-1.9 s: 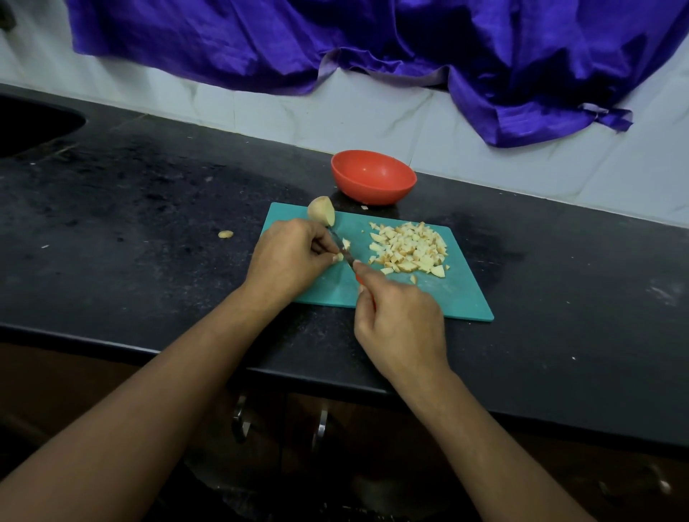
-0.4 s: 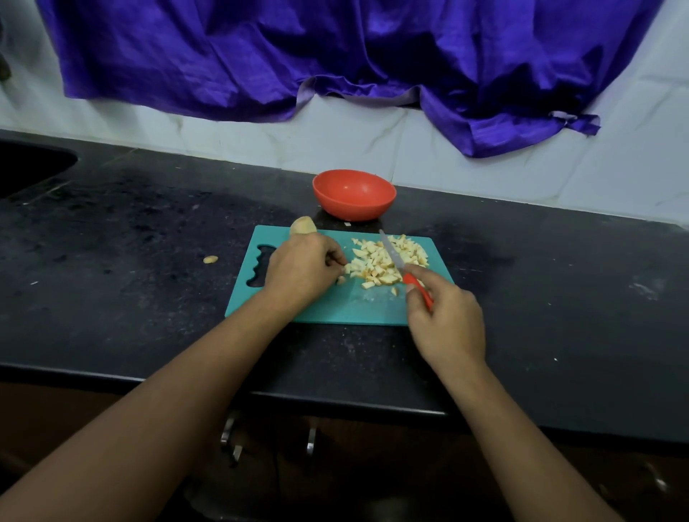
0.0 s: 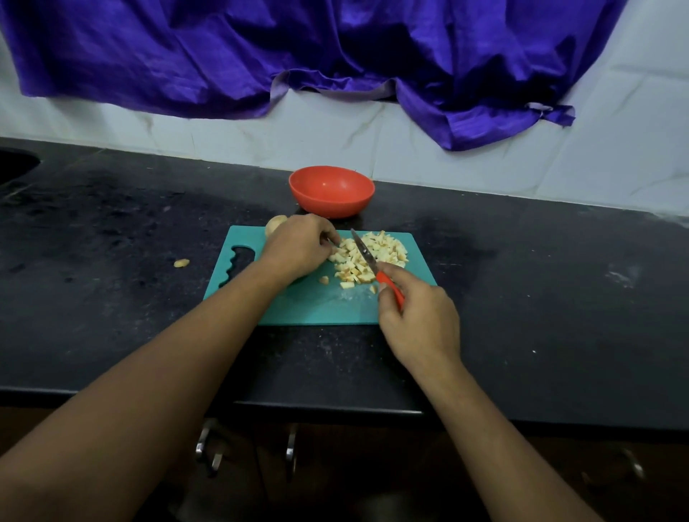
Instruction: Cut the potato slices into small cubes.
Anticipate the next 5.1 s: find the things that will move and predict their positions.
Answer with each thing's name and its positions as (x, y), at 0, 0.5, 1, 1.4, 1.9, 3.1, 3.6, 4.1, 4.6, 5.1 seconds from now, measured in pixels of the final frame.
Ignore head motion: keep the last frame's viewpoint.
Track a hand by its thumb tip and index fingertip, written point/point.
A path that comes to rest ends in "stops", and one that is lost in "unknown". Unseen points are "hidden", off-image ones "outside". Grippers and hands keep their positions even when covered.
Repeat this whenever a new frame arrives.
small knife with orange handle: (377, 271) (374, 271) (376, 272) (375, 272) (320, 281) (307, 290) (348, 266) (388, 257) stops
left hand: (332, 244)/(338, 241) (343, 254)/(337, 254) (348, 257)/(343, 259) (333, 246)/(331, 237) (300, 276)/(296, 272) (286, 273)/(284, 280) (293, 269)/(289, 276) (320, 246)/(325, 236) (358, 264)/(340, 253) (359, 271)/(363, 247)
right hand: (384, 280)/(379, 256) (381, 281)/(379, 256) (383, 282)/(381, 256) (380, 281)/(379, 256) (326, 291)/(320, 261) (317, 305)/(308, 277) (356, 282)/(350, 251) (394, 272)/(394, 246) (400, 270)/(401, 245) (399, 269)/(400, 245)

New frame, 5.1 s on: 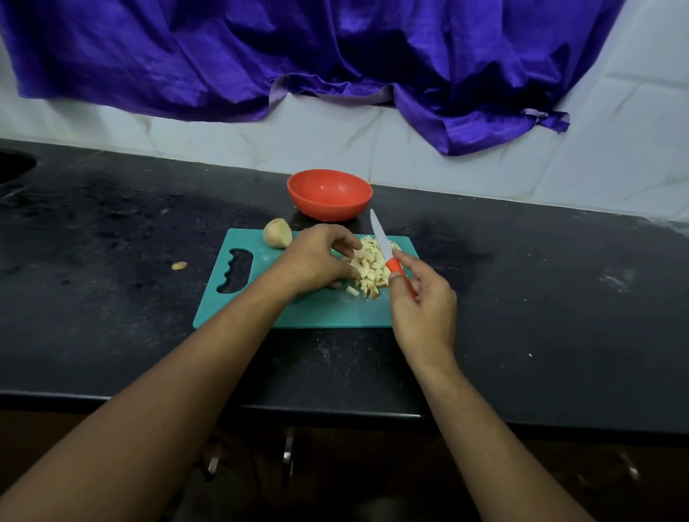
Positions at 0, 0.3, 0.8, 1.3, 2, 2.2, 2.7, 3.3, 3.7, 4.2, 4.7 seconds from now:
small knife with orange handle: (390, 258) (386, 258) (384, 261) (383, 262) (377, 263) (376, 265) (340, 275) (327, 267) (324, 271) (311, 263) (312, 259)
potato chunk: (278, 232) (279, 234) (281, 243) (318, 257) (273, 268) (281, 272) (294, 276) stops
left hand: (357, 274)/(361, 251) (290, 226)/(291, 210) (290, 257)/(290, 227) (333, 270)/(328, 238) (265, 234)/(268, 252) (290, 258)/(275, 260) (297, 276)/(294, 252) (296, 280)/(292, 257) stops
right hand: (397, 272)/(398, 248) (395, 273)/(395, 249) (394, 275)/(393, 250) (391, 276)/(392, 251) (386, 279)/(384, 252) (384, 280)/(382, 253) (351, 290)/(343, 260) (336, 289)/(334, 260) (333, 285)/(325, 253) (320, 267)/(305, 248) (318, 260)/(305, 248)

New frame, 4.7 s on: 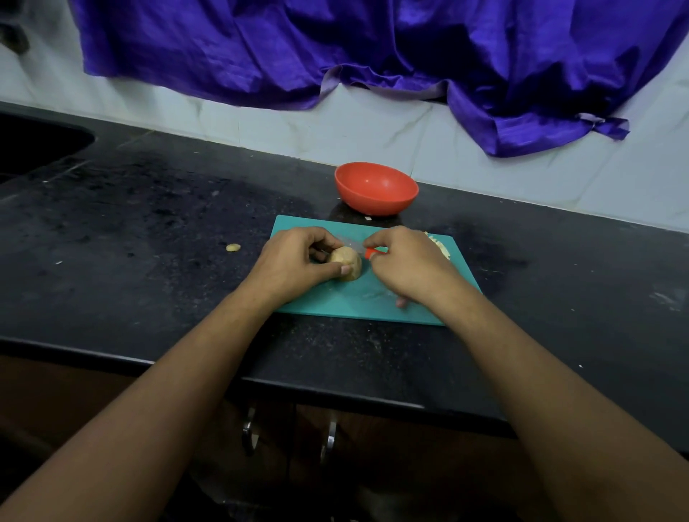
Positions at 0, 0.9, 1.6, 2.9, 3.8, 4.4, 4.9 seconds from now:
small knife with orange handle: (366, 251) (363, 276) (369, 250) (366, 283) (350, 244) (356, 246) (361, 249)
right hand: (374, 253)/(359, 240) (366, 294)/(356, 256) (376, 255)/(366, 236) (371, 293)/(361, 262) (351, 250)/(351, 245) (358, 295)/(353, 263) (367, 253)/(359, 233)

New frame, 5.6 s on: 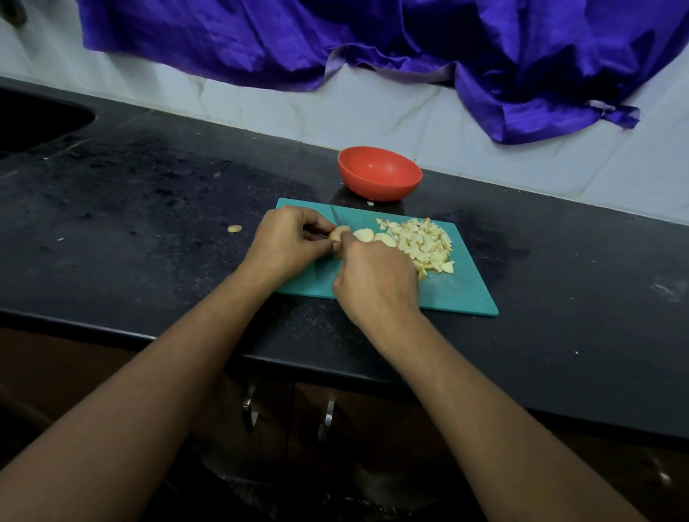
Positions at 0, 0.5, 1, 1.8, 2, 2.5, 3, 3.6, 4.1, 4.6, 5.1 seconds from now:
small knife with orange handle: (341, 228) (368, 263) (346, 237) (351, 257) (362, 268) (343, 240) (340, 231) (344, 251) (380, 257) (405, 229) (406, 254)
left hand: (334, 245)/(336, 232) (339, 247)/(334, 233) (339, 248)/(330, 238) (336, 246)/(332, 233) (338, 245)/(332, 232) (335, 246)/(330, 235) (335, 245)/(331, 235) (334, 244)/(330, 233) (338, 247)/(336, 224) (352, 255)/(341, 244) (353, 253)/(343, 243)
right hand: (349, 258)/(344, 228) (370, 265)/(363, 245) (352, 241)/(343, 224) (355, 274)/(347, 238) (368, 274)/(355, 248) (351, 247)/(338, 220) (355, 248)/(339, 220) (351, 267)/(338, 231) (390, 258)/(379, 240) (406, 245)/(410, 218) (410, 260)/(410, 236)

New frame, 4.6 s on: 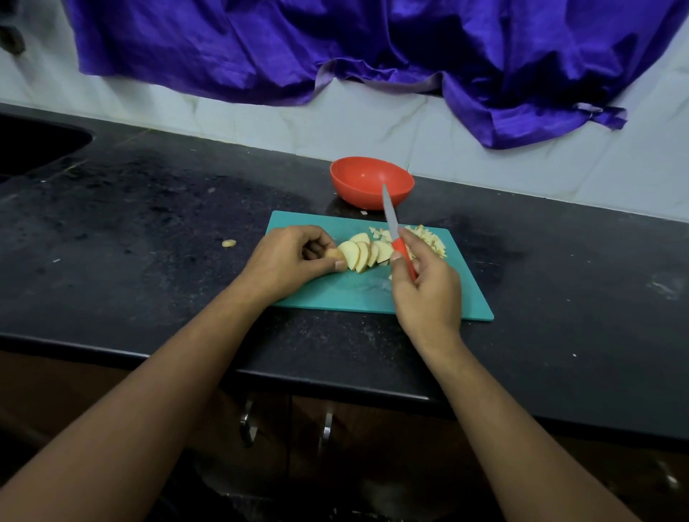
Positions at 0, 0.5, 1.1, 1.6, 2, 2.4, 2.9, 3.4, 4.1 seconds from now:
small knife with orange handle: (396, 238) (399, 262) (356, 248) (396, 241) (381, 251) (369, 272) (365, 264) (374, 267) (357, 272)
potato chunk: (334, 256) (335, 256) (325, 244) (336, 250) (337, 264) (342, 267) stops
stack of potato slices: (364, 253) (364, 253) (336, 238) (338, 229) stops
left hand: (345, 265)/(334, 255) (346, 263)/(336, 253) (334, 248)/(324, 240) (348, 256)/(337, 244) (343, 247)/(337, 250) (343, 270)/(330, 260) (343, 266)/(335, 256) (341, 266)/(337, 259) (345, 264)/(336, 261)
right hand: (397, 254)/(401, 226) (402, 268)/(402, 244) (360, 249)/(355, 228) (400, 249)/(398, 226) (389, 265)/(385, 234) (377, 283)/(369, 253) (375, 270)/(363, 245) (382, 271)/(370, 246) (363, 287)/(355, 256)

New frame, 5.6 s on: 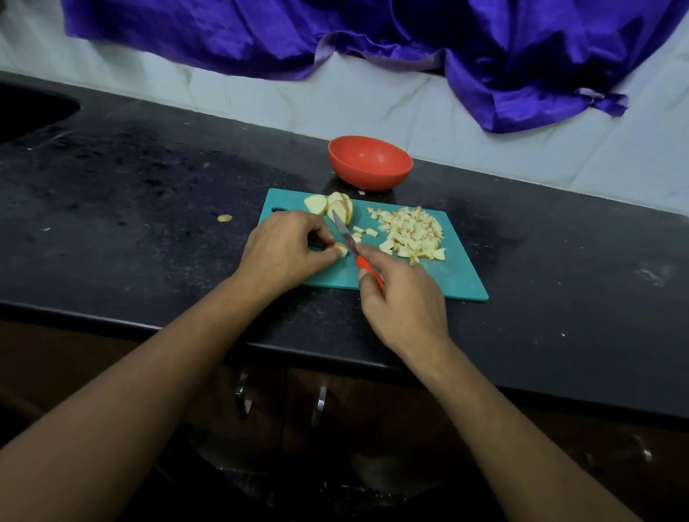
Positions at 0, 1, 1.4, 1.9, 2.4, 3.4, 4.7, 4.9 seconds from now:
small knife with orange handle: (357, 254) (354, 250) (348, 251) (365, 259) (346, 249) (355, 254) (337, 254) (332, 252)
left hand: (341, 247)/(331, 242) (335, 246)/(331, 238) (337, 245)/(333, 238) (335, 246)/(329, 242) (336, 245)/(330, 242) (330, 248)/(328, 244) (325, 247)/(326, 246) (321, 247)/(323, 249)
right hand: (363, 265)/(358, 234) (359, 260)/(351, 231) (350, 264)/(342, 232) (372, 271)/(362, 240) (349, 257)/(344, 228) (361, 264)/(351, 231) (337, 261)/(332, 231) (333, 259)/(329, 235)

